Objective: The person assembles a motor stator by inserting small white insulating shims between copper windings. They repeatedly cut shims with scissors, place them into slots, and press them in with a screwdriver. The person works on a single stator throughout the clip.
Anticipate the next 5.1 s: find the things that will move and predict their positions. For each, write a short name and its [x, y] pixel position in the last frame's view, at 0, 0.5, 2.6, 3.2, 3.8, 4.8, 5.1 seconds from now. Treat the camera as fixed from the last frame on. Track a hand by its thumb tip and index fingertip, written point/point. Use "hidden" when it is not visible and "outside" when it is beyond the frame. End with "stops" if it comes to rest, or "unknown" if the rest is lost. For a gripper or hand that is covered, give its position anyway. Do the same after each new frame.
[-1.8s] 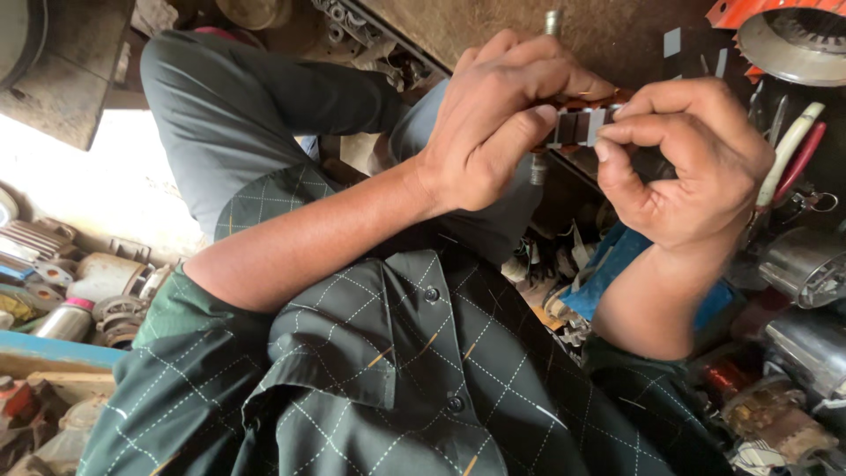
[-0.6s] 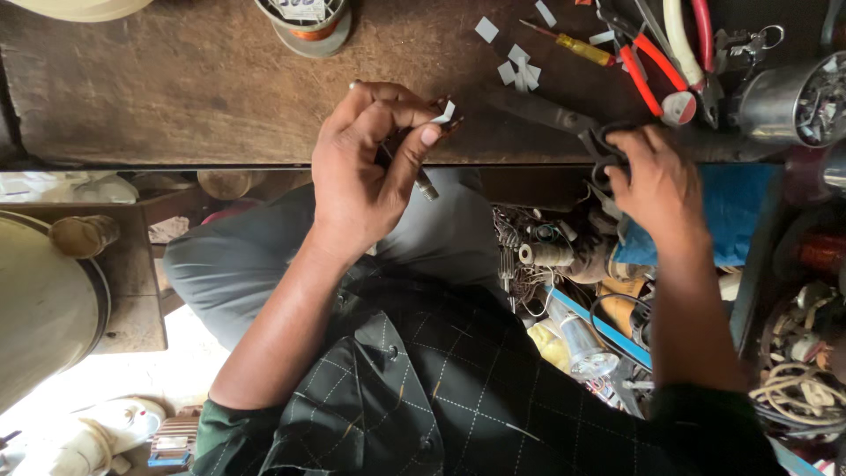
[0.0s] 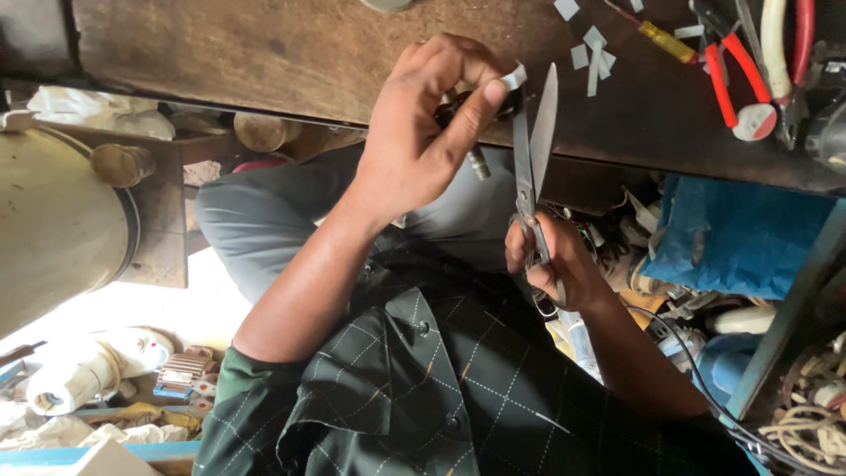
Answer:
copper-wound motor stator with shaft: [465, 106] [460, 110] [451, 78] [460, 106] [465, 107] [474, 98] [483, 94]
small white insulating shim: [514, 78] [505, 92] hidden [494, 115] [494, 118] [508, 103] [508, 98]
left hand: [497, 92]/[492, 90] [494, 101]/[487, 99] [521, 108]/[521, 66] [483, 147]/[458, 78] [484, 144]/[464, 77] [487, 130]/[468, 64] [491, 130]/[476, 66]
right hand: [534, 277]/[522, 252] [513, 254]/[519, 245] [525, 72]/[538, 70] [502, 113]/[511, 112] [500, 118]/[514, 117] [513, 99]/[516, 104] [520, 83]/[508, 95]

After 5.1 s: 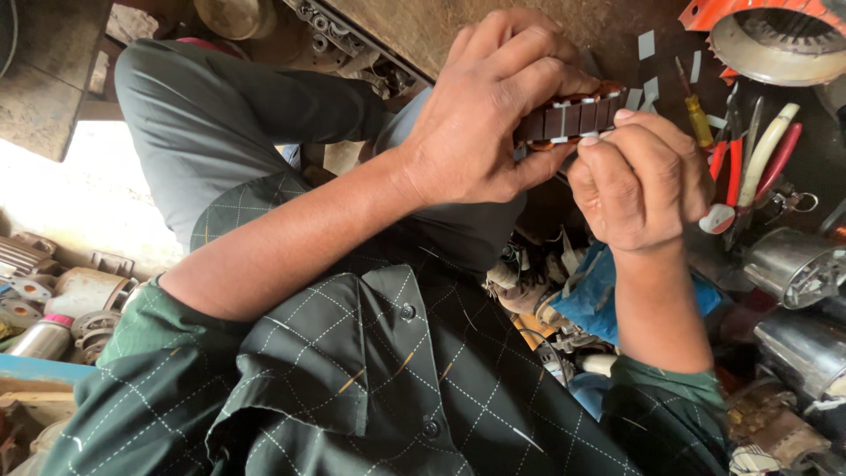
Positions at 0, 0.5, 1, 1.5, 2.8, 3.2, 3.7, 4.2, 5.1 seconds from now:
copper-wound motor stator with shaft: [566, 119] [566, 115] [565, 116] [565, 115] [546, 127] [539, 148] [539, 140] [542, 145] [538, 124]
small white insulating shim: [590, 135] [591, 138] [589, 138] [592, 132] [566, 144] [563, 151] [559, 159] hidden hidden
left hand: [551, 157]/[577, 88] [549, 147]/[579, 87] [552, 153]/[572, 88] [542, 149]/[576, 91] [545, 162]/[575, 97] [537, 179]/[566, 120] [538, 173]/[570, 114] [546, 178]/[571, 116] [525, 169]/[554, 78]
right hand: [607, 126]/[593, 133] [604, 139]/[595, 145] [588, 153]/[588, 156] [593, 143]/[590, 141] [570, 153]/[589, 130] [566, 169]/[579, 152] [557, 162]/[580, 144] [554, 165]/[577, 155] [552, 156]/[580, 113]

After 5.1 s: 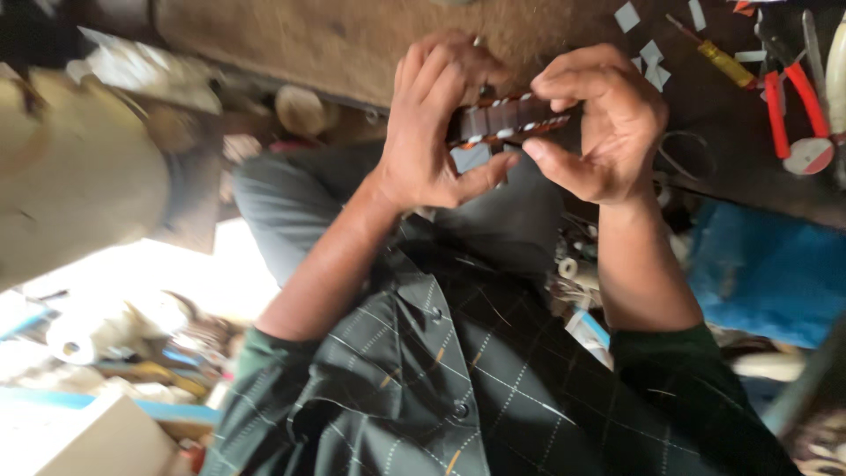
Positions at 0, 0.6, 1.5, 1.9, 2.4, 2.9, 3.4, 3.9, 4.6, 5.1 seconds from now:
copper-wound motor stator with shaft: [509, 119] [514, 148] [528, 171] [530, 164] [532, 132] [539, 136] [540, 136] [537, 141] stops
yellow screwdriver with red cap: [719, 58] [719, 58] [719, 58] [719, 58] [732, 64] [745, 69] [678, 73] [674, 72] [670, 87] [668, 86]
left hand: [513, 162]/[502, 77] [527, 183]/[512, 125] [532, 206]/[532, 150] [545, 199]/[541, 142] [539, 172]/[528, 117] [539, 177]/[532, 123] [545, 176]/[540, 121] [545, 181]/[545, 119] [548, 187]/[551, 125] [541, 186]/[540, 126]
right hand: [535, 142]/[548, 96] [530, 186]/[534, 125] [545, 208]/[556, 150] [553, 193]/[564, 143] [694, 72]/[718, 61] [785, 84]/[813, 67] [722, 90]/[705, 51] [649, 102]/[687, 44] [640, 110]/[678, 67] [646, 106]/[686, 61]

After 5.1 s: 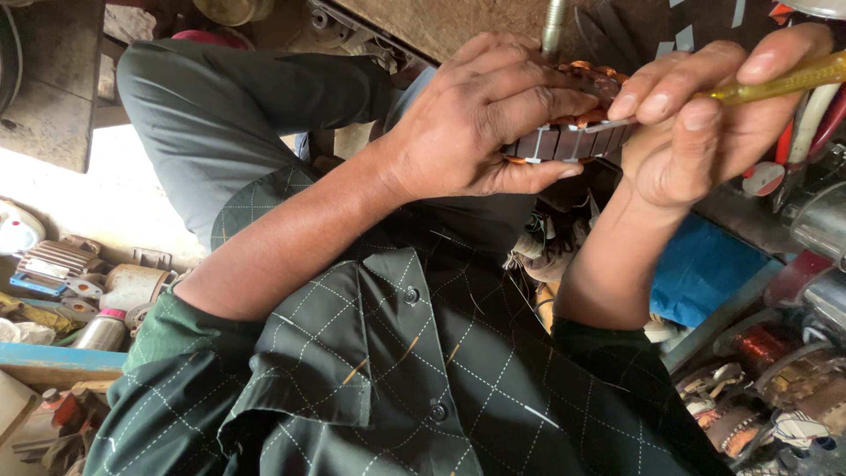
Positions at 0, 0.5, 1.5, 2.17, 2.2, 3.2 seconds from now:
copper-wound motor stator with shaft: [568, 124] [566, 130] [569, 126] [568, 131] [567, 132] [562, 142]
yellow screwdriver with red cap: [747, 91] [748, 100] [733, 126] [731, 129] [730, 130] [735, 136]
left hand: [560, 172]/[583, 102] [559, 177]/[588, 107] [555, 174]/[580, 101] [553, 178]/[576, 107] [553, 179]/[575, 108] [552, 187]/[576, 117]
right hand: [693, 104]/[750, 63] [691, 112]/[750, 70] [685, 145]/[741, 102] [672, 149]/[726, 103] [672, 149]/[726, 104] [670, 158]/[715, 111]

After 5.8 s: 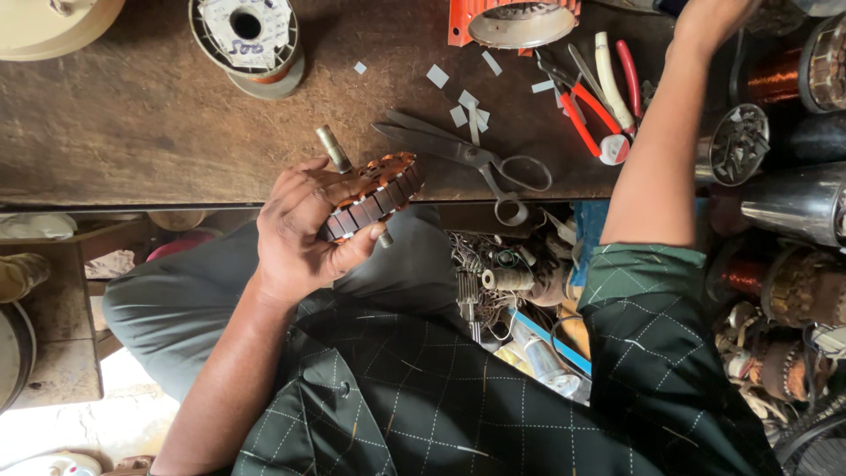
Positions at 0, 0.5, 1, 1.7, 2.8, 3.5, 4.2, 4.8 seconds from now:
copper-wound motor stator with shaft: [370, 196] [365, 198] [393, 200] [389, 201] [377, 199] [360, 177] [360, 179] [359, 171]
yellow screwdriver with red cap: hidden [699, 75] [421, 158] [396, 157] [386, 160] [408, 114] [574, 94] [494, 99]
left hand: [383, 225]/[363, 185] [388, 227]/[363, 184] [411, 237]/[388, 188] [404, 237]/[380, 187] [398, 235]/[379, 180] [378, 225]/[345, 157] [377, 209]/[334, 125] [375, 189]/[328, 131]

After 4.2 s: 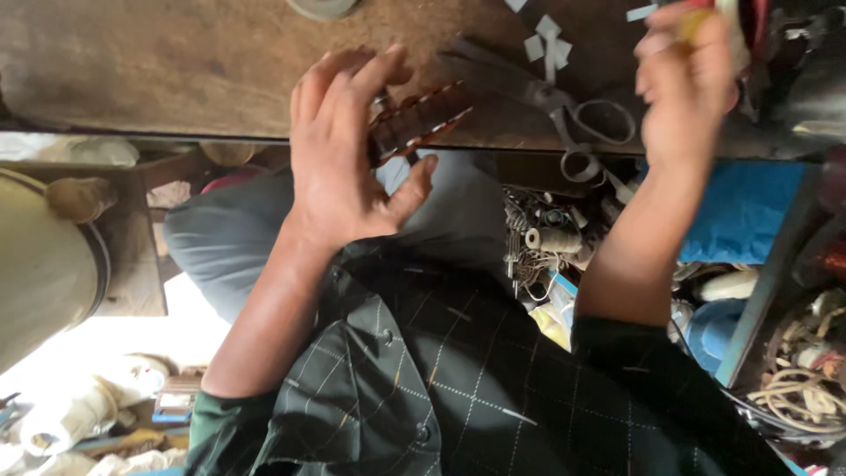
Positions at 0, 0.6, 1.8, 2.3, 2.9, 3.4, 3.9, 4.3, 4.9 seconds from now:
copper-wound motor stator with shaft: [412, 122] [411, 112] [406, 109] [383, 107] [363, 104] [369, 112] [378, 101] [382, 95] [400, 90]
yellow screwdriver with red cap: [693, 26] [586, 26] stops
small white insulating shim: hidden hidden [562, 48] [413, 96] [414, 102] [428, 106] [409, 114] [405, 107] [412, 103]
left hand: [428, 158]/[389, 54] [427, 134]/[380, 61] [419, 142]/[365, 56] [415, 146]/[328, 52] [402, 140]/[312, 79] [402, 137]/[318, 87] [403, 155]/[393, 175] [411, 163]/[407, 164] [418, 161]/[401, 169]
right hand: [651, 52]/[661, 34] [538, 123]/[554, 91] [570, 46]/[590, 19] [426, 106]/[432, 111] [424, 106]/[421, 108] [432, 109]/[437, 96] [441, 127]/[420, 119] [440, 123]/[426, 115] [442, 123]/[439, 111]

